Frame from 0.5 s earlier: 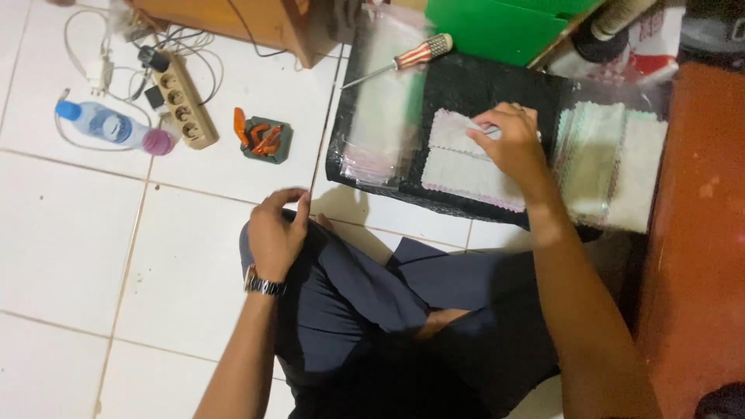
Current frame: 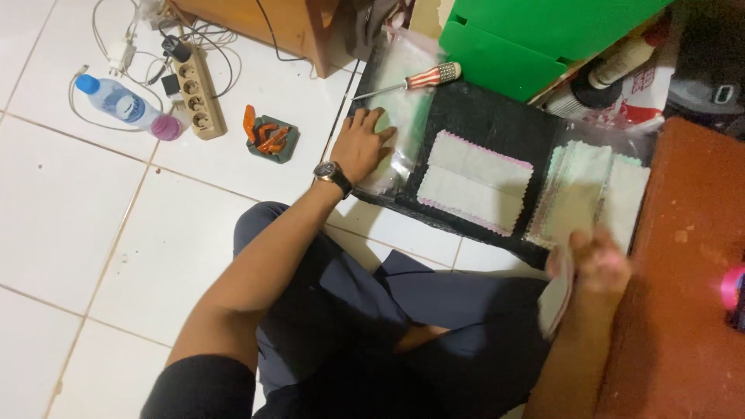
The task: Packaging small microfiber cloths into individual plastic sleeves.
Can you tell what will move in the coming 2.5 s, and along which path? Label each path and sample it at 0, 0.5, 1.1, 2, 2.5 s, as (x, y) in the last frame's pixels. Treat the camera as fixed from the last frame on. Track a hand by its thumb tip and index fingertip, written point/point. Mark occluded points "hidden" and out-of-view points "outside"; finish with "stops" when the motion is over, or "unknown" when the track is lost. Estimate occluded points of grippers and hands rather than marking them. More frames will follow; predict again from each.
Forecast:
grey microfiber cloth with zigzag edges: (556, 291) (486, 306) (423, 295) (433, 306) (505, 319)
clear plastic sleeve: hidden (386, 142) (424, 242) (418, 263) (415, 274)
left hand: (389, 149)/(394, 129) (385, 129)/(374, 96) (414, 231)/(380, 196) (411, 253)/(412, 247) (377, 257)/(377, 234)
right hand: (597, 271)/(590, 228) (490, 277)/(478, 272) (425, 273)/(430, 265) (434, 292)/(433, 281) (505, 302)/(498, 289)

